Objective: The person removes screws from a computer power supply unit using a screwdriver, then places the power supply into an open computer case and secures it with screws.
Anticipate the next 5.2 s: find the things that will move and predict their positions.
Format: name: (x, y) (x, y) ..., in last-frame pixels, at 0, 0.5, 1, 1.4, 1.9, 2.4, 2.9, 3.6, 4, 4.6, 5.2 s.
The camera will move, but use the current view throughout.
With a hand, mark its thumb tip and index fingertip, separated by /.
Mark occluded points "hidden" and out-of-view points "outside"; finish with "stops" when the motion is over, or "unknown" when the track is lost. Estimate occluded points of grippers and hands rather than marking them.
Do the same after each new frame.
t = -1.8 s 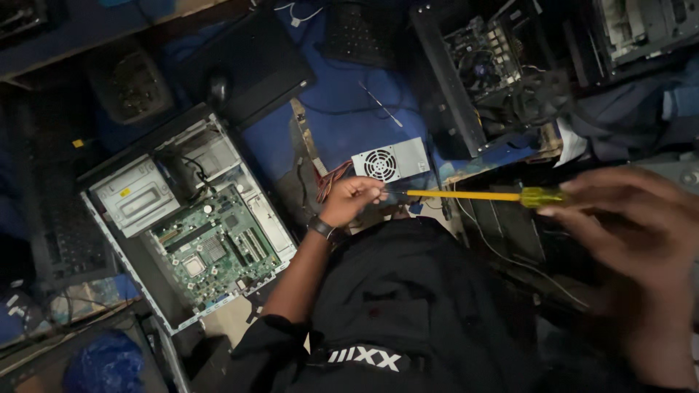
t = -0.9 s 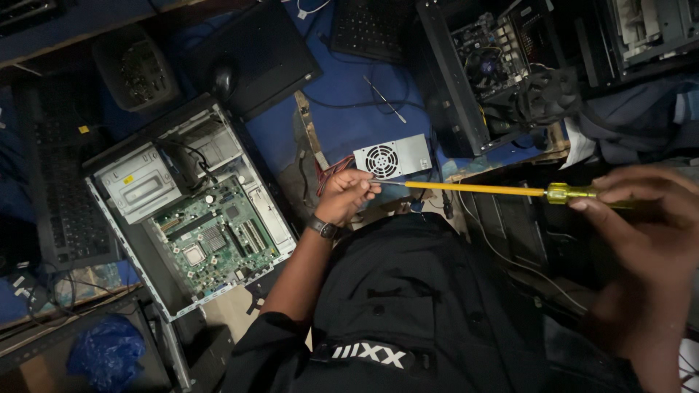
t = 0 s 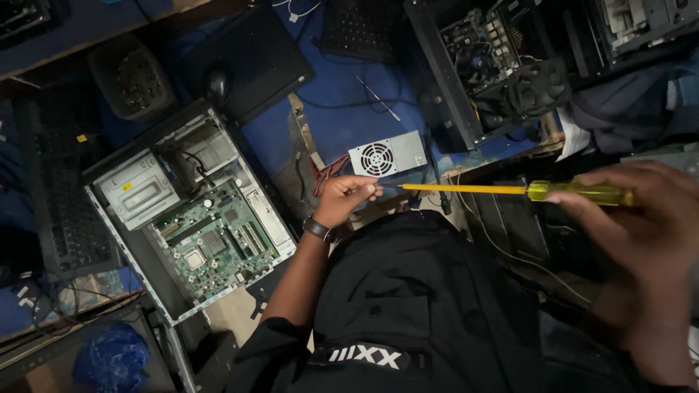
long yellow screwdriver: (513, 190) (512, 196) (466, 172) (427, 133) (424, 123) (424, 121) (426, 122) (434, 113) (421, 117) (413, 112) (414, 129)
left hand: (370, 188)/(376, 180) (383, 200)/(391, 185) (394, 190)/(402, 182) (403, 147)/(399, 139) (401, 141)/(401, 130) (402, 142)/(401, 131) (402, 144)/(399, 138) (413, 139)/(411, 125) (404, 145)/(412, 136) (408, 135)/(411, 124) (419, 132)/(421, 118)
right hand: (556, 196)/(585, 173) (552, 185)/(570, 183) (483, 160)/(509, 155) (420, 117)/(454, 109) (418, 110)/(441, 98) (421, 110)/(444, 97) (420, 111)/(441, 98) (413, 127)/(457, 108) (407, 131)/(443, 116) (411, 123)/(437, 111) (413, 106)/(450, 107)

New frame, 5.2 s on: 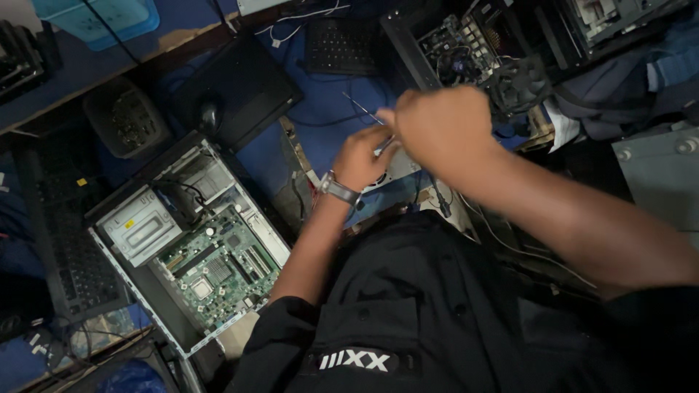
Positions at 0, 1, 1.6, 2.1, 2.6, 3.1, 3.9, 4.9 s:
long yellow screwdriver: (388, 142) hidden (409, 120) (403, 117) (402, 119) (414, 120) (427, 116) (426, 117)
silver power supply unit: (395, 167) (395, 167) (385, 153) (383, 153) (382, 154) (383, 154) (386, 154) (394, 153)
left hand: (397, 144)/(397, 131) (389, 131)/(399, 115) (379, 193)/(363, 149) (381, 192)/(367, 149) (379, 190)/(367, 149) (383, 190)/(369, 149) (383, 188)/(369, 146) (384, 182)/(370, 144)
right hand: (384, 121)/(419, 118) (421, 115)/(413, 110) (446, 108)/(453, 100) (443, 97)/(446, 92) (434, 107)/(429, 97) (452, 126)/(460, 119) (463, 112)/(483, 100) (455, 126)/(488, 118)

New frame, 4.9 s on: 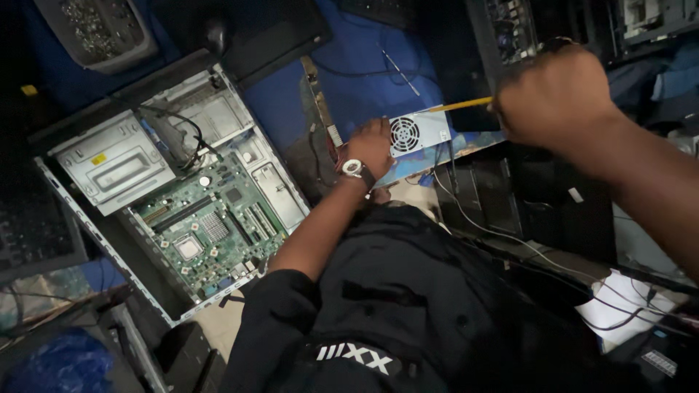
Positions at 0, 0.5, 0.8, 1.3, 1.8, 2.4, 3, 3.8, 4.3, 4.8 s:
long yellow screwdriver: (475, 103) (482, 109) (546, 79) (653, 309) outside outside (551, 201) (474, 190) (448, 199) (437, 200)
small metal screw: hidden hidden hidden hidden hidden hidden hidden (402, 139) (371, 142) (344, 141)
left hand: (392, 159)/(384, 117) (385, 160)/(379, 124) (414, 157)/(416, 133) (496, 204)/(498, 188) (466, 187)/(466, 178) (487, 138)/(483, 138) (516, 170)/(512, 160) (395, 140)/(397, 129) (371, 148)/(373, 137) (346, 148)/(352, 140)
right hand: (504, 117)/(540, 115) (507, 120)/(532, 121) (567, 130)/(560, 137) outside outside outside (564, 237)/(572, 246) (506, 221)/(520, 224) (478, 232)/(486, 238) (496, 238)/(491, 219)

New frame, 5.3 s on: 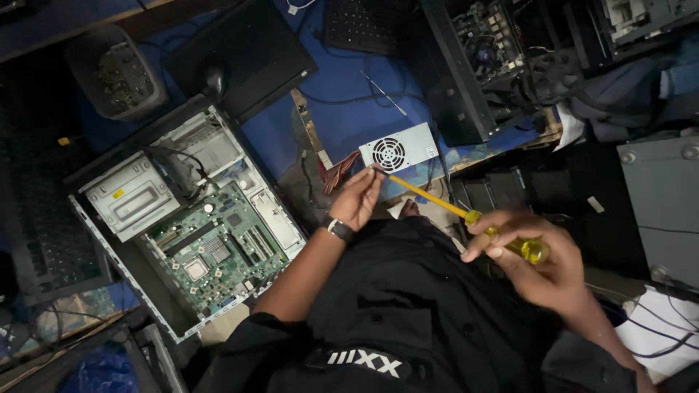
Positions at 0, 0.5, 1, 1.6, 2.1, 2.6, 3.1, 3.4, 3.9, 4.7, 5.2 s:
long yellow screwdriver: (453, 209) (446, 192) (438, 173) (436, 170) (426, 181) (411, 175) (397, 169) (404, 165) (417, 157) (400, 169) (405, 176)
left hand: (369, 173)/(377, 169) (380, 185)/(382, 162) (392, 175)/(402, 170) (391, 175)/(402, 170) (391, 186)/(397, 172) (386, 184)/(396, 172) (396, 176)/(399, 163) (387, 176)/(399, 158) (404, 184)/(402, 167) (401, 180)/(411, 162) (403, 177)/(410, 158)
right hand: (495, 251)/(494, 242) (469, 222)/(466, 199) (436, 184)/(433, 168) (431, 180)/(427, 165) (402, 191)/(435, 174) (404, 185)/(441, 178) (407, 162)/(451, 158) (398, 176)/(440, 162) (405, 165)/(454, 163) (402, 170)/(448, 162) (420, 185)/(442, 174)

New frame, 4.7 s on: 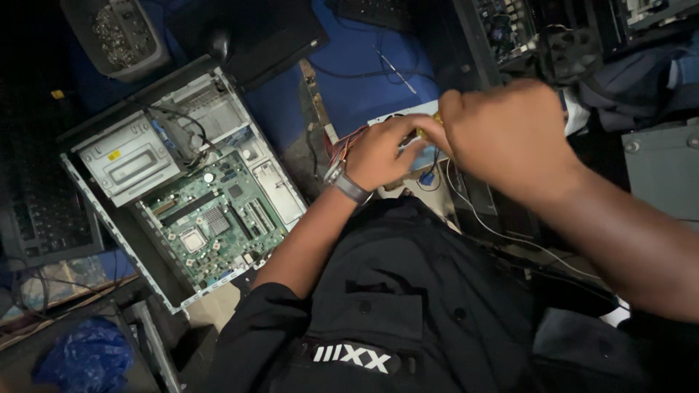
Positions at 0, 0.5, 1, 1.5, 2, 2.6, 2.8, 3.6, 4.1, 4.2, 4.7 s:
long yellow screwdriver: (424, 131) (430, 136) (414, 150) (422, 152) (516, 212) (528, 232) (520, 234) (521, 236) (517, 201) (508, 195) (485, 186)
silver power supply unit: (402, 115) (402, 115) (405, 131) (411, 133) (419, 131) stops
small metal screw: hidden hidden hidden hidden hidden hidden hidden hidden (469, 150) (454, 148) (410, 138)
left hand: (419, 147)/(431, 129) (421, 144)/(429, 125) (372, 160)/(386, 108) (381, 160)/(381, 113) (449, 163)/(450, 146) (504, 132)/(498, 132) (511, 120)/(506, 119) (501, 135)/(495, 137) (461, 161)/(464, 151) (446, 155)/(447, 148) (402, 143)/(406, 138)
right hand: (425, 131)/(474, 125) (445, 145)/(470, 134) (449, 153)/(449, 146) (460, 169)/(463, 170) (558, 233)/(557, 244) (564, 267)/(556, 274) (554, 267)/(551, 281) (552, 265)/(543, 281) (560, 232)/(553, 244) (552, 223)/(548, 238) (533, 211)/(529, 223)

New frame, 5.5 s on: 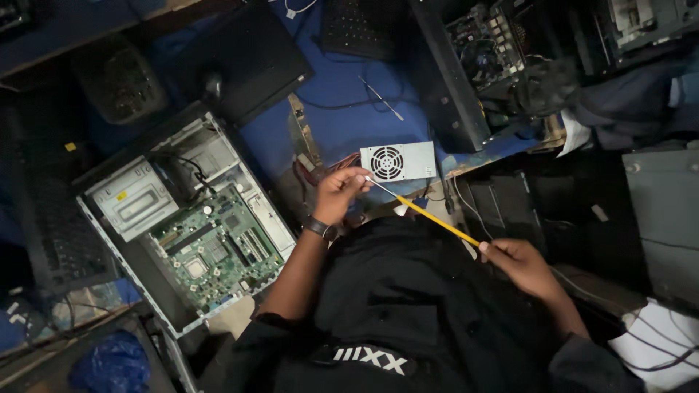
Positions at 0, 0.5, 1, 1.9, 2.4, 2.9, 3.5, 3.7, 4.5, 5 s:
long yellow screwdriver: (441, 223) (438, 235) (477, 230) (448, 181) (447, 181) (444, 179) (440, 178) (439, 180) (441, 172) (421, 184)
left hand: (361, 177)/(368, 173) (352, 188)/(359, 183) (386, 214)/(393, 209) (395, 188)/(406, 176) (390, 183)/(406, 175) (419, 179)/(422, 168) (415, 185)/(432, 166) (432, 181)/(437, 170) (437, 176)/(437, 162) (412, 185)/(418, 158)
right hand: (485, 246)/(484, 263) (480, 267)/(480, 253) (524, 249)/(523, 233) (442, 191)/(459, 165) (440, 192)/(455, 168) (430, 189)/(456, 171) (444, 178)/(470, 164) (447, 173)/(489, 176) (446, 166)/(482, 175) (461, 192)/(463, 188)

